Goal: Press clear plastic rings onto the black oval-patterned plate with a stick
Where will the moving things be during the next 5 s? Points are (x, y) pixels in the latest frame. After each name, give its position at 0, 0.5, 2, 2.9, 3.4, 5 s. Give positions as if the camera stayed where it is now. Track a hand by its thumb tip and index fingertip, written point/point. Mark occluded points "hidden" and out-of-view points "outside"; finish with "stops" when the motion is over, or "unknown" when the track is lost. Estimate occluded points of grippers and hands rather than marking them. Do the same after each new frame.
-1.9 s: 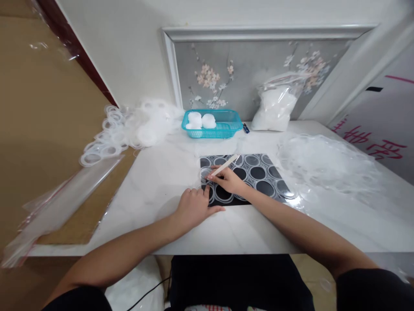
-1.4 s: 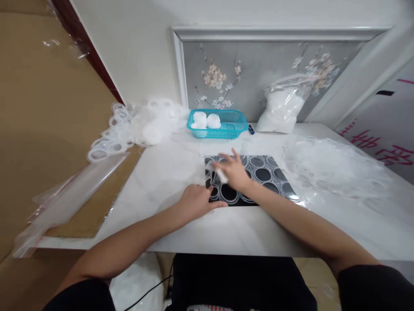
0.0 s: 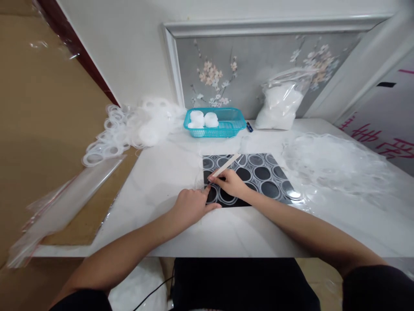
white flat stick: (226, 166) (257, 134) (279, 134) (246, 189) (277, 171) (341, 161)
left hand: (219, 207)/(208, 187) (218, 200)/(208, 192) (226, 206)/(219, 186) (244, 204)/(237, 182) (264, 198)/(256, 175) (282, 190)/(274, 174)
right hand: (210, 177)/(209, 182) (239, 138)/(231, 136) (259, 142)/(251, 141) (248, 176)/(239, 177) (266, 171)/(261, 174) (304, 158)/(295, 164)

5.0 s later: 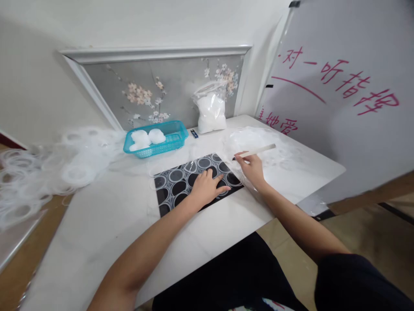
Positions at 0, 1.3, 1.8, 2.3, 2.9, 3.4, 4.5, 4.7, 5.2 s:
white flat stick: (256, 151) (234, 164) (259, 113) (239, 150) (251, 167) (242, 174) (267, 148) (266, 153) (285, 143)
left hand: (229, 187)/(222, 175) (229, 189)/(222, 175) (230, 191)/(222, 176) (212, 155)/(218, 156) (237, 201)/(231, 186) (237, 200)/(231, 183) (239, 202)/(231, 184) (237, 203)/(232, 185) (240, 195)/(231, 178)
right hand: (235, 156)/(232, 161) (226, 166)/(224, 170) (245, 123)/(242, 124) (228, 155)/(226, 158) (238, 173)/(239, 179) (235, 177)/(243, 190) (254, 152)/(249, 156) (247, 151)/(243, 156) (263, 142)/(260, 145)

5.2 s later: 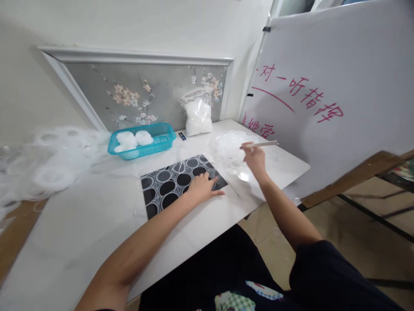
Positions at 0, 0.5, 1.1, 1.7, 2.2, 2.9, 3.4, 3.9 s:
white flat stick: (261, 144) (231, 176) (247, 169) (215, 180) (223, 185) (215, 199) (226, 166) (211, 174)
left hand: (225, 192)/(217, 178) (212, 205)/(205, 189) (209, 210)/(205, 195) (210, 209)/(205, 193) (210, 211)/(205, 193) (209, 208)/(206, 194) (203, 208)/(201, 194) (190, 214)/(190, 199)
right hand: (243, 144)/(241, 147) (232, 160)/(231, 163) (245, 161)/(234, 165) (208, 183)/(207, 189) (209, 189)/(206, 190) (209, 199)/(205, 191) (222, 155)/(221, 158) (194, 185)/(195, 189)

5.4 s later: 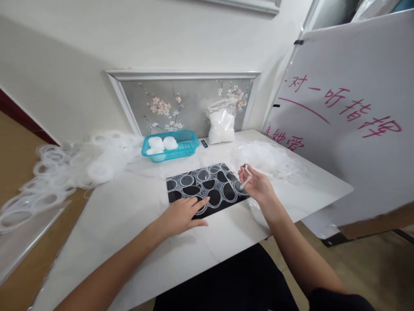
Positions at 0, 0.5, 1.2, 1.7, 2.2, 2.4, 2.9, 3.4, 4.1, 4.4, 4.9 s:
white flat stick: (246, 179) (227, 172) (215, 191) (215, 196) (228, 163) (235, 152) (201, 180) (192, 195) (193, 197) (194, 209) (230, 161)
left hand: (208, 222)/(209, 198) (195, 230)/(196, 205) (200, 252)/(197, 216) (202, 247)/(199, 214) (202, 246)/(199, 217) (200, 247)/(198, 218) (182, 242)/(181, 226) (186, 249)/(186, 233) stops
right hand: (244, 166)/(245, 167) (212, 182)/(210, 184) (200, 206)/(198, 206) (201, 208)/(198, 209) (218, 166)/(216, 167) (219, 150)/(219, 153) (187, 192)/(186, 195) (182, 217)/(180, 219) (182, 217)/(179, 220) (184, 222)/(179, 227) (221, 158)/(221, 159)

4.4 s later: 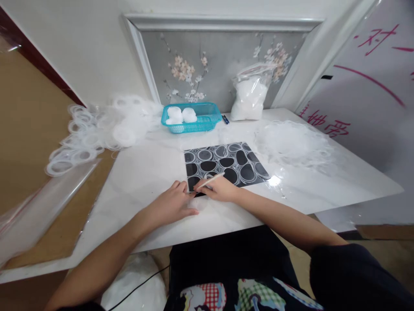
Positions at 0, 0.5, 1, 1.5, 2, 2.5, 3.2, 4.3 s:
white flat stick: (210, 181) (255, 137) (209, 172) (206, 195) (212, 170) (271, 133) (255, 111) (260, 110)
left hand: (198, 212)/(195, 199) (198, 211)/(197, 199) (198, 212)/(198, 199) (196, 210)/(194, 202) (195, 208)/(193, 200) (190, 201)/(184, 203) (231, 89)/(234, 101) (193, 57)/(233, 86)
right hand: (198, 191)/(193, 194) (245, 133)/(243, 135) (198, 189)/(194, 190) (198, 190)/(193, 191) (197, 181)/(194, 183) (247, 131)/(244, 133) (248, 89)/(232, 102) (248, 92)/(252, 90)

